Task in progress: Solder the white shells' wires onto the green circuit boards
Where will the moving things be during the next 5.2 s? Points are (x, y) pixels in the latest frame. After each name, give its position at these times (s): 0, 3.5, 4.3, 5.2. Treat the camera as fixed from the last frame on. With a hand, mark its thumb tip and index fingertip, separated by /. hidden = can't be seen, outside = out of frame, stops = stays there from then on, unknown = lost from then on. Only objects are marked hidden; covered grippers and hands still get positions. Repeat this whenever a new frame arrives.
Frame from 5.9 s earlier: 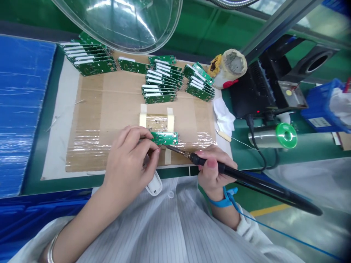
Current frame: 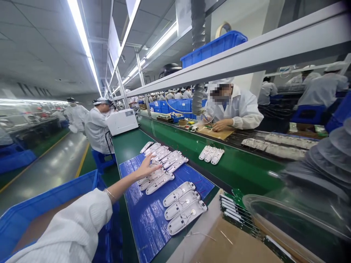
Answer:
white shell with wires: (179, 194) (196, 250) outside outside
left hand: (160, 165)/(159, 157) (233, 241)/(221, 232) outside outside

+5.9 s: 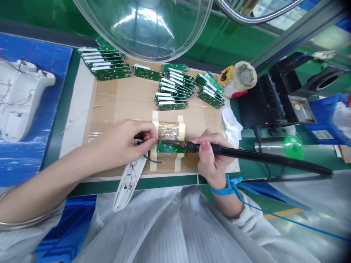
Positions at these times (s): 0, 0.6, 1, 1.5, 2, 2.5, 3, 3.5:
black soldering iron: (207, 149) (221, 149) (221, 152) (212, 156) (203, 157) (208, 152) (208, 150) hidden
white shell with wires: (129, 181) (127, 188) (131, 157) (110, 138) (109, 136) (108, 133) (109, 130) (107, 132)
left hand: (157, 140)/(152, 146) (147, 155)/(160, 155) (147, 171)/(152, 174) (149, 143)/(150, 148) (150, 144)/(150, 150) (150, 142)/(151, 146) (152, 139)/(151, 145) (148, 140)/(152, 144)
right hand: (202, 142)/(192, 144) (225, 141)/(206, 144) (222, 144)/(205, 145) (206, 148)/(195, 150) (195, 150)/(188, 152) (205, 145)/(192, 149) (203, 143)/(194, 146) unknown

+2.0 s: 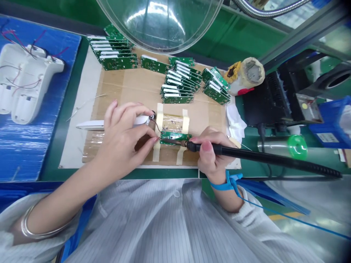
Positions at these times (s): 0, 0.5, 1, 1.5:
black soldering iron: (207, 148) (213, 143) (212, 142) hidden
right hand: (199, 141)/(192, 143) (209, 136)/(197, 140) (208, 134)/(198, 138) unknown

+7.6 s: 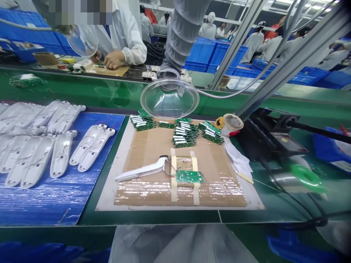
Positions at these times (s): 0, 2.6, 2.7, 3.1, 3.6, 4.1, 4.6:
black soldering iron: (285, 128) hidden hidden hidden (202, 192) (195, 198) (196, 202)
white shell with wires: (143, 171) hidden hidden hidden (180, 202) (180, 188) (190, 202)
green circuit board: (190, 177) hidden hidden hidden (184, 180) (179, 179) (181, 179)

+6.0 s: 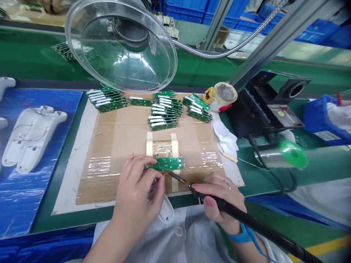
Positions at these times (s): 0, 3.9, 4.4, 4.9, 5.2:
black soldering iron: (213, 201) hidden hidden (237, 135) (222, 132)
white shell with wires: (162, 205) outside stops
stack of green circuit boards: (71, 51) hidden (184, 152) (206, 138) (197, 132)

